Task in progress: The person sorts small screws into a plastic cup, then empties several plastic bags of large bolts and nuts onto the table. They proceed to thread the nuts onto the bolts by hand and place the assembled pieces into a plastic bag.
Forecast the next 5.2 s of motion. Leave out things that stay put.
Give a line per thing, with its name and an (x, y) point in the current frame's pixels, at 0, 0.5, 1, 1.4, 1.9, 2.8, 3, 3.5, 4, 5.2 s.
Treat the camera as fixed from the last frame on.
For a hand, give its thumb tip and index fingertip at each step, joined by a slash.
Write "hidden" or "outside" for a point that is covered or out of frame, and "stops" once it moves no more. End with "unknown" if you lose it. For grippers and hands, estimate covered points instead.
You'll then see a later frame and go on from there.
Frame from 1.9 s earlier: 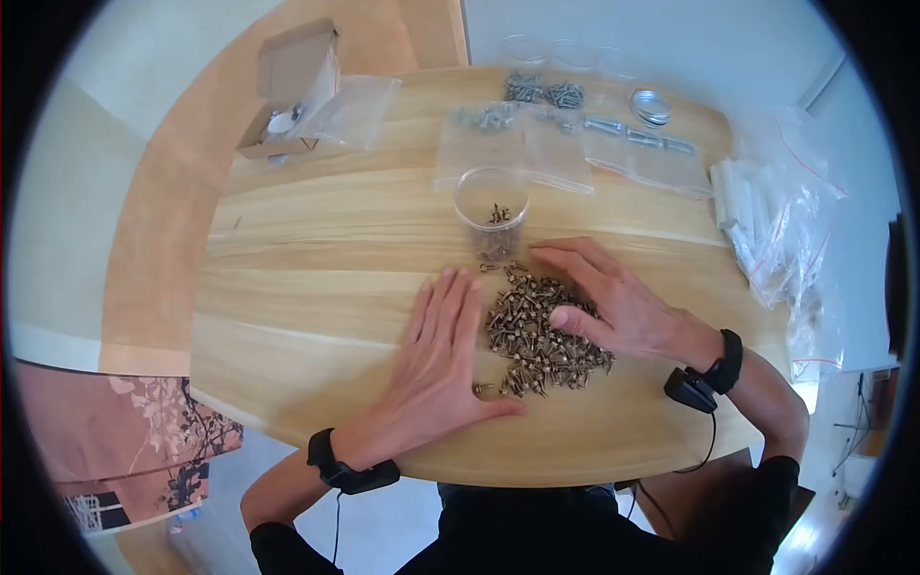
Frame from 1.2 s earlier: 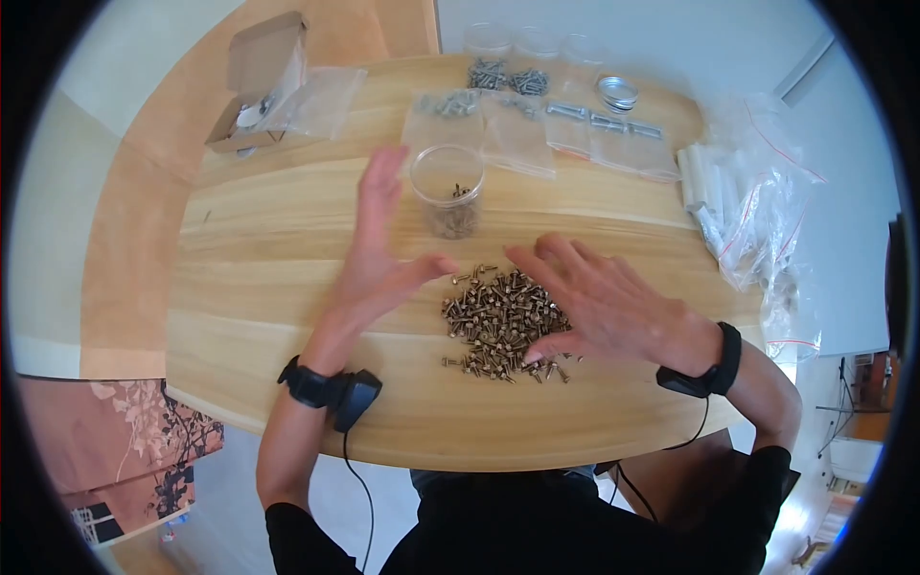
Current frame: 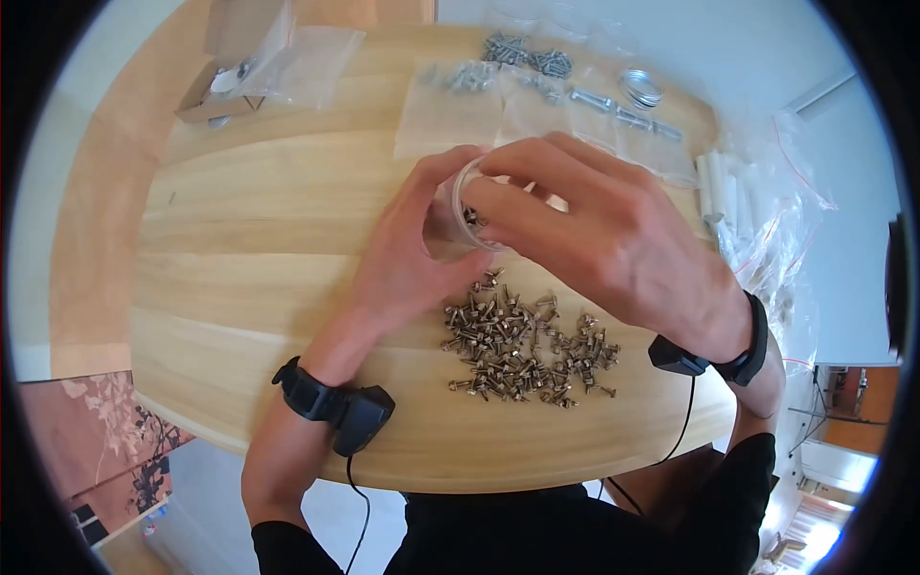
clear plastic cup of bronze screws: (466, 210) (451, 173) (469, 187) (479, 199) (491, 204) (516, 210) (509, 207) (476, 229) (436, 164) (415, 160)
pile of small bronze screws: (523, 349) (505, 354) (513, 353) (531, 356) (531, 356) (503, 331) (502, 329) (505, 331) (491, 323) (491, 330)
left hand: (496, 253)/(478, 153) (481, 217)/(431, 123) (483, 229)/(456, 136) (491, 245)/(475, 149) (498, 252)/(475, 150) (533, 257)/(488, 156) (527, 252)/(487, 156) (522, 252)/(478, 159) (485, 202)/(409, 129) (464, 188)/(392, 124)
right hand: (519, 227)/(507, 210) (459, 345)/(487, 245) (504, 330)/(489, 310) (553, 319)/(528, 289) (577, 409)/(615, 289) (538, 351)/(543, 313) (555, 327)/(558, 307) (479, 193)/(490, 169) (491, 346)/(523, 238) (509, 353)/(519, 225)

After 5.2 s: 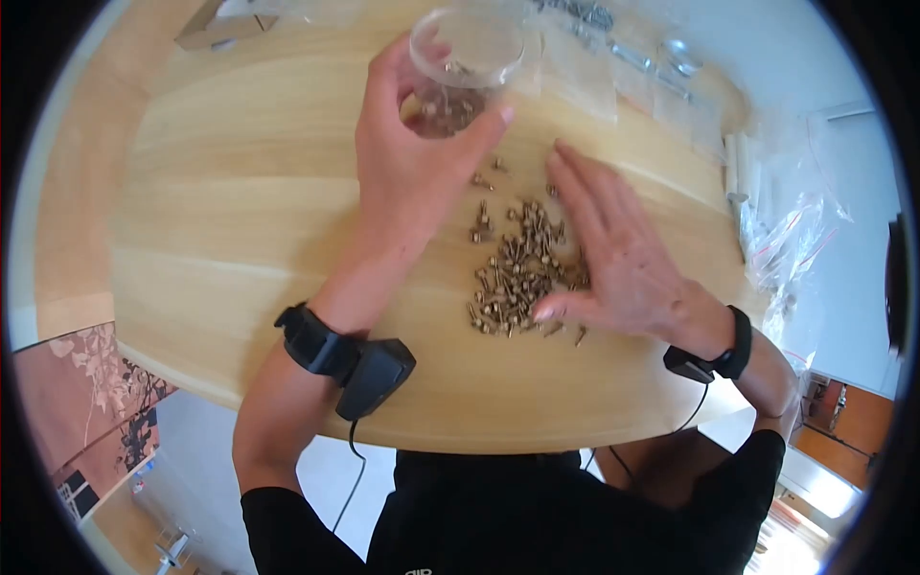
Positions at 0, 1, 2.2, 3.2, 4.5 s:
clear plastic cup of bronze screws: (460, 72) (506, 110) (521, 124) (523, 144) (468, 87)
pile of small bronze screws: (523, 273) (549, 272) (561, 257) (533, 253) (536, 256)
left hand: (507, 113)/(429, 38) (533, 158)/(490, 59) (543, 177)/(505, 72) (553, 194)/(525, 91) (519, 132)/(441, 37)
right hand: (534, 302)/(559, 163) (548, 244)/(567, 226) (537, 301)/(549, 217) (544, 85)/(577, 82) (517, 317)/(535, 191)

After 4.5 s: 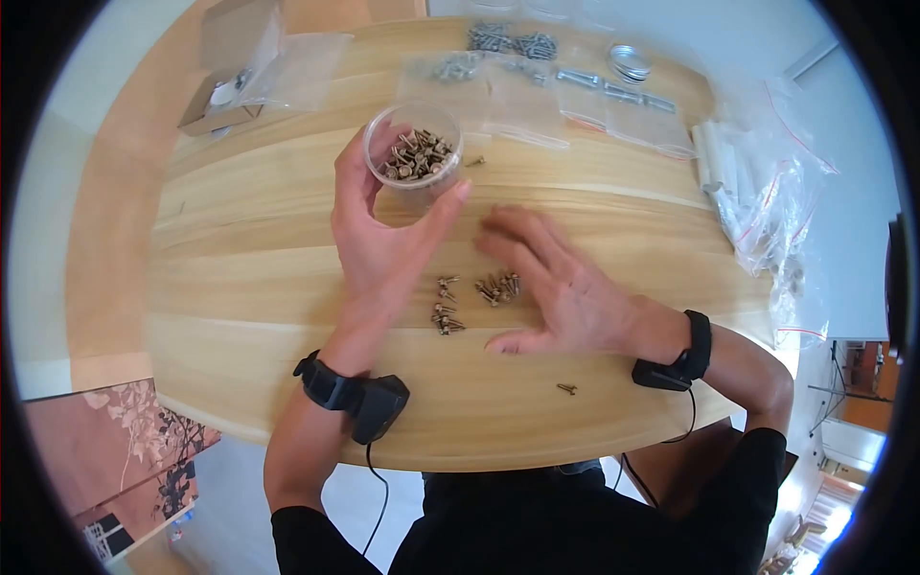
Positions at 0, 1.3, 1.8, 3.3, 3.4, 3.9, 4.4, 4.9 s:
clear plastic cup of bronze screws: (414, 158) (438, 209) (370, 147) (310, 151) (317, 149) (333, 147) (339, 142) (398, 155)
pile of small bronze screws: (497, 289) (551, 267) (571, 263) (385, 276) (423, 286) (570, 387) hidden hidden
left hand: (463, 187)/(384, 120) (490, 220)/(439, 151) (426, 166)/(340, 121) (354, 141)/(286, 134) (361, 143)/(289, 132) (378, 148)/(307, 128) (381, 150)/(315, 126) (445, 188)/(376, 127)
right hand: (493, 344)/(491, 233) (369, 121)/(404, 128) (576, 270)/(591, 185) (381, 288)/(376, 269) (417, 300)/(409, 282) (562, 433)/(540, 339) (543, 364)/(534, 335) (557, 273)/(577, 269)

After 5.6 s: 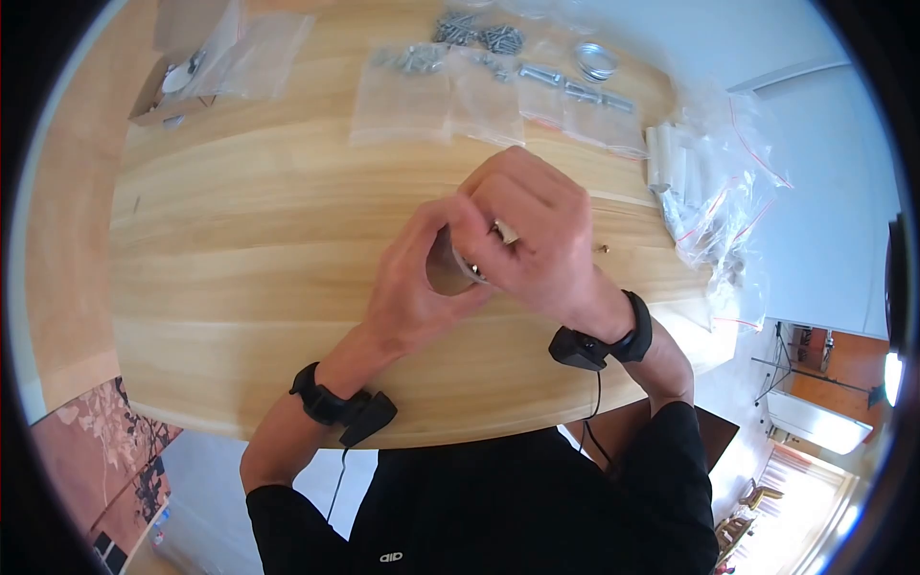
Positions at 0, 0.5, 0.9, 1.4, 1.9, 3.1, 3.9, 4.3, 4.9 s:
clear plastic cup of bronze screws: (460, 259) (477, 246) (462, 246) outside (405, 9) stops
left hand: (487, 282)/(472, 205) (494, 282)/(474, 201) (490, 282)/(463, 200) outside (395, 23)/outside (372, 180)/(356, 151) (385, 172)/(371, 147) (374, 171)/(363, 149) (375, 169)/(367, 152)
right hand: (451, 197)/(479, 208) (598, 277)/(606, 265) (550, 249)/(564, 229) (593, 213)/(595, 214) (592, 209)/(593, 212) (590, 202)/(586, 206) (445, 416)/(437, 400) (484, 483)/(468, 476) outside

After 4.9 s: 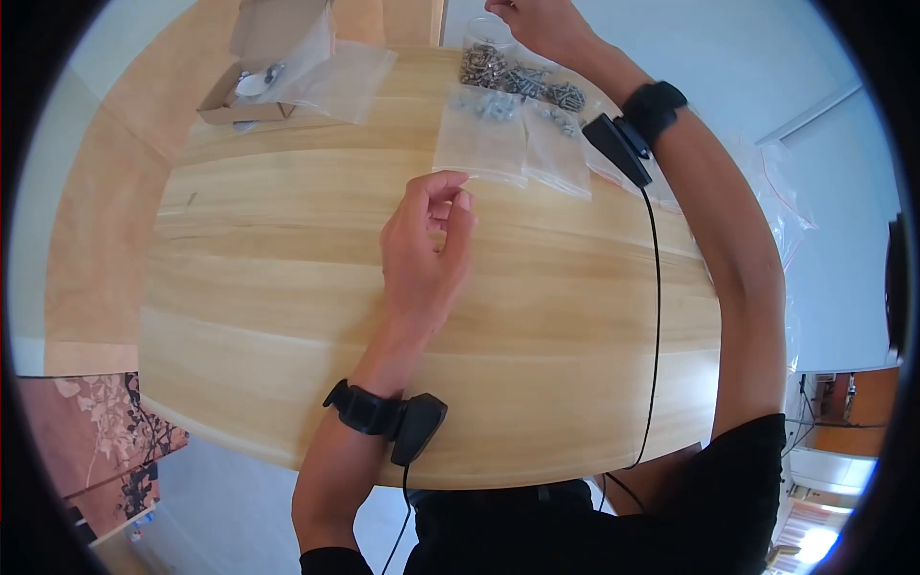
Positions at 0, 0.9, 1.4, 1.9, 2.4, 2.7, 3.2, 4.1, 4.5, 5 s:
left hand: (468, 197)/(460, 181) (555, 225)/(562, 164) (569, 230)/(569, 172) (556, 185)/(529, 213) (552, 186)/(522, 218) (550, 185)/(520, 217) (531, 169)/(512, 191) (554, 217)/(549, 167) stops
right hand: (493, 6)/(495, 6) (599, 210)/(610, 173) (602, 216)/(615, 176) (626, 205)/(632, 189) (671, 182)/(667, 218) (668, 182)/(664, 216) (667, 182)/(665, 216) (609, 221)/(609, 184) (605, 223)/(603, 185) (639, 193)/(660, 154)

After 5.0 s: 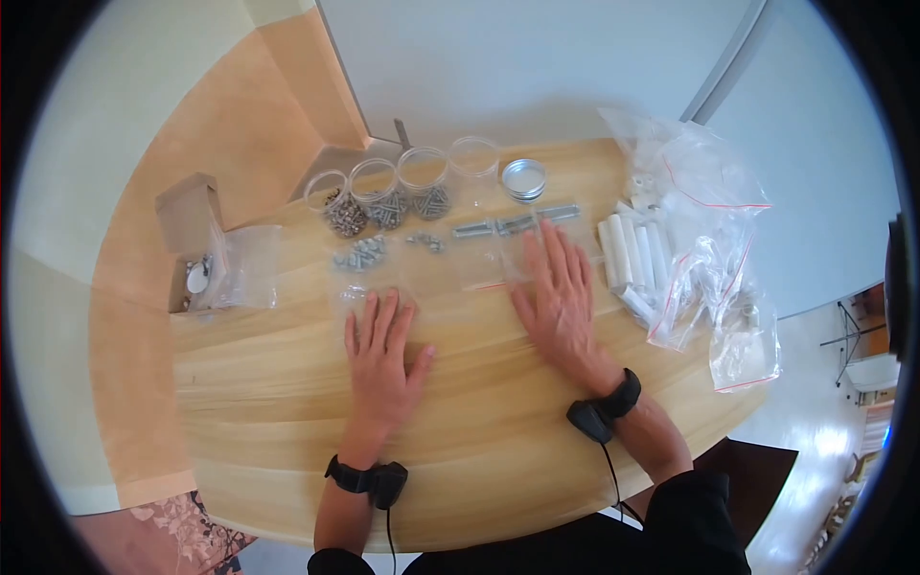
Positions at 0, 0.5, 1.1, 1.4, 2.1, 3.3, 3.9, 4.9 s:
small zip bag of long bolts: (565, 226) (571, 309) (534, 420) (545, 420) (543, 403) (657, 377) stops
small zip bag of long bolts: (517, 241) (529, 317) (478, 435) (477, 438) (464, 456) (643, 423) (657, 378) (618, 388)
small zip bag of long bolts with red seal: (476, 253) (476, 253) (476, 253) (476, 253) (476, 253) (476, 253) (476, 253) (500, 384)
bunch of long silver bolts: hidden hidden hidden hidden (501, 433) (501, 433) (541, 433) (521, 444)
left hand: (428, 346)/(409, 304) (423, 345)/(408, 310) (470, 417)/(454, 400) (499, 417)/(486, 387) (467, 429)/(455, 421) (550, 470)/(532, 382) (551, 447)/(564, 411) (508, 410)/(458, 355)
right hand: (512, 288)/(521, 240) (564, 358)/(561, 330) (536, 394)/(535, 377) (533, 413)/(535, 403) (540, 421)/(550, 410) (653, 381)/(649, 375) (609, 407)/(605, 366) (503, 380)/(502, 367)

